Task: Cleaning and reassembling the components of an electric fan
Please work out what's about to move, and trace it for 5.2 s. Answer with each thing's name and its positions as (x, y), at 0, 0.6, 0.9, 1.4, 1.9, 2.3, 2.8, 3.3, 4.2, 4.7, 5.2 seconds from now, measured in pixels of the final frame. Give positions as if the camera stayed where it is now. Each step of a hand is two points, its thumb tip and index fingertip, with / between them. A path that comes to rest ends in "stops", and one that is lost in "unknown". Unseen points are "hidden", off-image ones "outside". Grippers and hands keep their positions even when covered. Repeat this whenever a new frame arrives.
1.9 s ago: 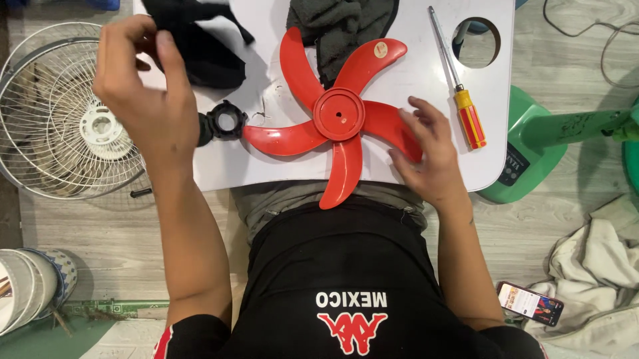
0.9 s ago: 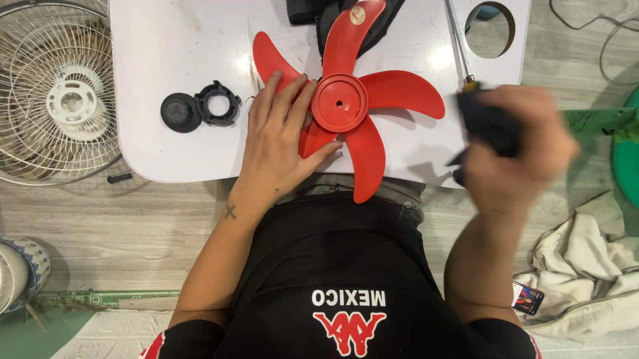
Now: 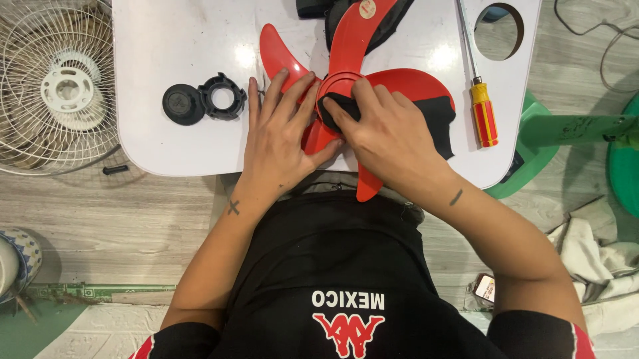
black cloth: (414, 118) (405, 115) (369, 119) (392, 106) (393, 107) (363, 86) (383, 155) (424, 183) (458, 145) (417, 165) (410, 194)
red and yellow screwdriver: (477, 84) (477, 84) (477, 84) (477, 84) (477, 84) (477, 84) (477, 84) (486, 94) hidden hidden hidden
left hand: (340, 143)/(320, 82) (340, 142)/(318, 82) (335, 143)/(319, 84) (339, 141)/(318, 81) (339, 144)/(318, 84) (339, 144)/(317, 83) (357, 160)/(362, 127) (410, 171)/(420, 163) (517, 227)/(524, 216) (423, 159)/(445, 121) (418, 173)/(437, 147)
right hand: (349, 116)/(332, 92) (347, 120)/(330, 92) (359, 134)/(337, 114) (345, 110)/(322, 86) (344, 123)/(322, 97) (368, 95)/(344, 67) (372, 180)/(367, 135) (482, 111)/(494, 89) (454, 205)/(525, 139) (424, 210)/(415, 178) (433, 210)/(452, 151)

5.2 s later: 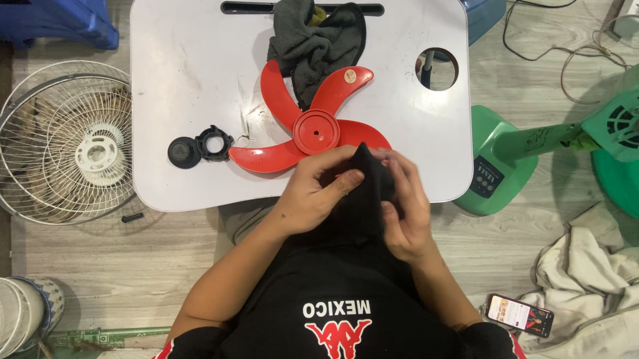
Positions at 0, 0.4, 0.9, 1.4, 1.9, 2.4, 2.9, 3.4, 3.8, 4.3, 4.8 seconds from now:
black cloth: (361, 194) (367, 186) (354, 184) (348, 178) (339, 152) (337, 133) (334, 136) (339, 127) (358, 158) (365, 162) (360, 156)
red and yellow screwdriver: hidden hidden hidden (442, 205) (426, 174) (416, 157) (411, 159) (412, 156) (421, 183) (421, 184) (436, 169)
left hand: (362, 176)/(376, 155) (360, 181)/(372, 158) (322, 166)/(334, 156) (309, 163)/(298, 133) (327, 159)/(299, 122) (321, 160)/(298, 122) (323, 161)/(299, 122) (320, 159)/(297, 122) (320, 165)/(296, 122) (307, 169)/(304, 166) (337, 162)/(302, 115)
right hand: (384, 206)/(389, 156) (354, 209)/(376, 153) (352, 200)/(337, 175) (377, 189)/(338, 158) (365, 159)/(327, 129) (356, 147)/(330, 109) (352, 154)/(324, 123) (357, 145)/(333, 110) (370, 173)/(343, 151) (374, 176)/(353, 171) (380, 160)/(351, 148)

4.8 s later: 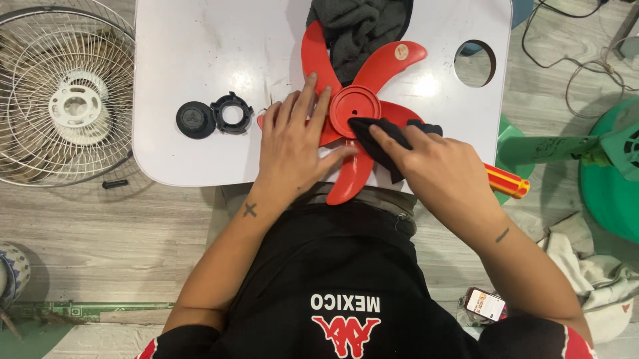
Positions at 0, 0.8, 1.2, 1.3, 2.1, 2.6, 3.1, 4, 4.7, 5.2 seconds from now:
red five-blade fan propeller: (354, 112) (354, 111) (353, 111) (353, 111) (353, 115) (353, 114) (357, 114) (357, 113) (358, 113) (340, 117)
black cloth: (387, 143) (376, 122) (371, 122) (371, 124) (379, 106) (370, 102) (371, 128) (364, 104) (372, 138) (466, 130)
red and yellow screwdriver: (469, 168) (455, 156) (457, 147) (459, 142) (465, 118) (455, 104) (464, 95) (448, 134) (476, 137) (493, 183)
left hand: (359, 146)/(327, 87) (352, 138)/(331, 93) (351, 139)/(330, 93) (350, 139)/(329, 92) (351, 142)/(334, 94) (351, 141)/(334, 92) (353, 142)/(336, 92) (352, 140)/(335, 93) (350, 140)/(334, 92) (274, 166)/(274, 175)
right hand: (409, 150)/(379, 133) (400, 136)/(374, 101) (397, 134)/(363, 110) (398, 135)/(364, 114) (391, 120)/(365, 106) (386, 118)/(364, 108) (403, 117)/(388, 129) (388, 130)/(361, 106) (407, 152)/(371, 136) (498, 134)/(507, 101)

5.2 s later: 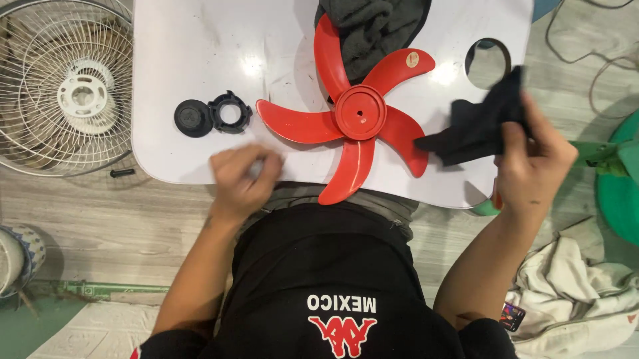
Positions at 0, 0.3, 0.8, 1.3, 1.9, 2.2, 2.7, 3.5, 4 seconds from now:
black cloth: (477, 125) (471, 124) (472, 118) (463, 104) (400, 167) (416, 165) (394, 154) (402, 141) (444, 218)
red and yellow screwdriver: (502, 179) (484, 171) (472, 162) (469, 151) hidden hidden hidden hidden hidden
left hand: (279, 155)/(279, 164) (225, 212)/(227, 217) (216, 224)/(203, 205) (215, 223)/(203, 206) (273, 189)/(278, 197) (411, 162)/(420, 138) (391, 146)/(392, 117) (417, 177)/(436, 138) (389, 169)/(406, 129)
right hand: (511, 129)/(521, 95) (501, 125)/(507, 98) (496, 119)/(507, 99) (490, 106)/(500, 81) (418, 176)/(426, 169) (414, 186)/(397, 188) (399, 188)/(407, 146) (414, 201)/(431, 136) (464, 192)/(455, 159)

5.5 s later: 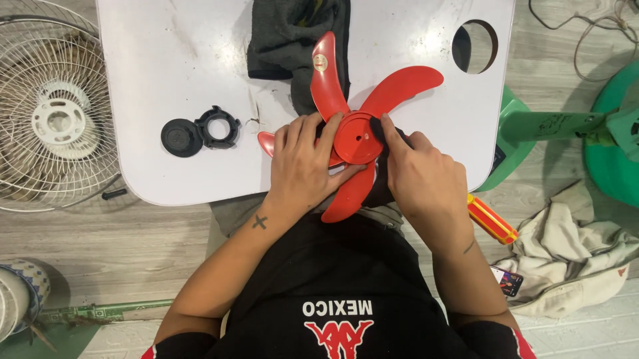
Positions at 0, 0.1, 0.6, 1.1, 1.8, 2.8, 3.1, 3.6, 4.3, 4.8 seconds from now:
black cloth: (384, 155) (383, 155) (379, 159) (358, 161) (366, 147) (365, 146) (372, 155) (372, 136) (366, 132) (377, 164)
red and yellow screwdriver: (463, 195) (461, 194) (460, 197) (439, 192) (449, 176) (433, 184) (452, 191) (459, 179) (455, 147) (459, 152)
left hand: (362, 162)/(336, 112) (361, 163)/(336, 112) (362, 165)/(339, 113) (348, 166)/(337, 112) (351, 165)/(339, 112) (347, 166)/(336, 112) (352, 166)/(338, 113) (353, 165)/(339, 114) (353, 164)/(339, 111) (346, 165)/(343, 110)
right hand: (392, 155)/(388, 114) (390, 153)/(385, 113) (392, 151)/(377, 120) (366, 169)/(348, 140) (385, 149)/(361, 119) (372, 150)/(350, 113) (380, 154)/(362, 127) (390, 146)/(380, 131) (377, 139)/(362, 125) (383, 163)/(367, 158)

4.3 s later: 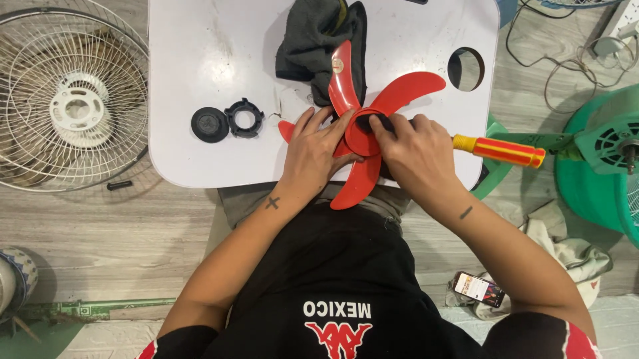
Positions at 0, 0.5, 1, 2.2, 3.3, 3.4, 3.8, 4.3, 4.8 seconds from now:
red five-blade fan propeller: (367, 133) (367, 137) (360, 125) (360, 125) (360, 125) (360, 125) (357, 127) (356, 133) (338, 112)
black cloth: (375, 128) (386, 153) (401, 161) (409, 161) (419, 183) (411, 185) (400, 185) (420, 194) (423, 181)
red and yellow screwdriver: (453, 142) (459, 142) (465, 159) hidden (479, 189) (469, 190) (456, 193) (482, 202) (482, 189)
left hand: (360, 159)/(352, 109) (353, 160)/(355, 109) (360, 151)/(362, 121) (422, 188)/(423, 182) (320, 157)/(309, 167) (325, 159)/(315, 156) (337, 156)/(321, 144) (331, 149)/(353, 101) (344, 147)/(320, 90)
right hand: (386, 133)/(372, 121) (392, 153)/(378, 147) (413, 178)/(398, 157) (419, 212)/(433, 168) (426, 157)/(422, 136) (416, 160)/(413, 140) (399, 162)/(395, 149) (424, 173)/(424, 160) (424, 155)/(430, 141)

